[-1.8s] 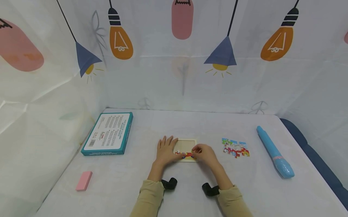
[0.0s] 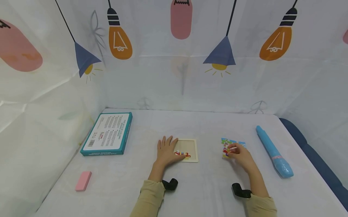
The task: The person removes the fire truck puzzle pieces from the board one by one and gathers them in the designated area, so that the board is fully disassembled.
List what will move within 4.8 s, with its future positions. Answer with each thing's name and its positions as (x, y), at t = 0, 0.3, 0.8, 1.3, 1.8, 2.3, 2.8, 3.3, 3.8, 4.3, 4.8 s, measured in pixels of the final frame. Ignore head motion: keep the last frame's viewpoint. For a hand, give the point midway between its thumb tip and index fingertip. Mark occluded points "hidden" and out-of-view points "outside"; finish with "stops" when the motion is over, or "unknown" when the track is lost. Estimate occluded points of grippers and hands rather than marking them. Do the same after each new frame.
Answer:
red and yellow corner puzzle piece: (226, 154) (236, 157) (246, 161) stops
red edge puzzle piece with wheel: (185, 156) (185, 156) (185, 156) (185, 156) (185, 156) (185, 156) (185, 156) (184, 156) (184, 156) (185, 155) (208, 151)
thin white pick stick: (233, 148) (242, 152) (250, 157) (252, 158) (232, 153) (218, 150) (200, 150) (191, 154) (190, 154) (192, 153) hidden
right hand: (230, 153) (240, 156) (251, 160) (248, 158) (228, 152) (212, 150) (195, 152) (188, 157) (187, 159) (189, 156) (213, 152)

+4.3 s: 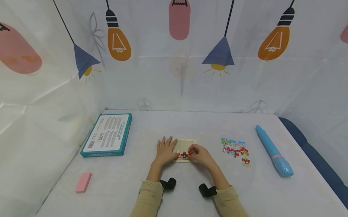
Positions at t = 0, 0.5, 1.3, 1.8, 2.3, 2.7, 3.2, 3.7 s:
red edge puzzle piece with wheel: (184, 155) (208, 151) (229, 158) (235, 160) stops
thin white pick stick: (192, 153) hidden hidden hidden (234, 153) (222, 149) (207, 147) (196, 149)
right hand: (189, 157) (213, 152) (236, 159) (242, 161) (233, 154) (217, 149) (203, 148) (192, 152)

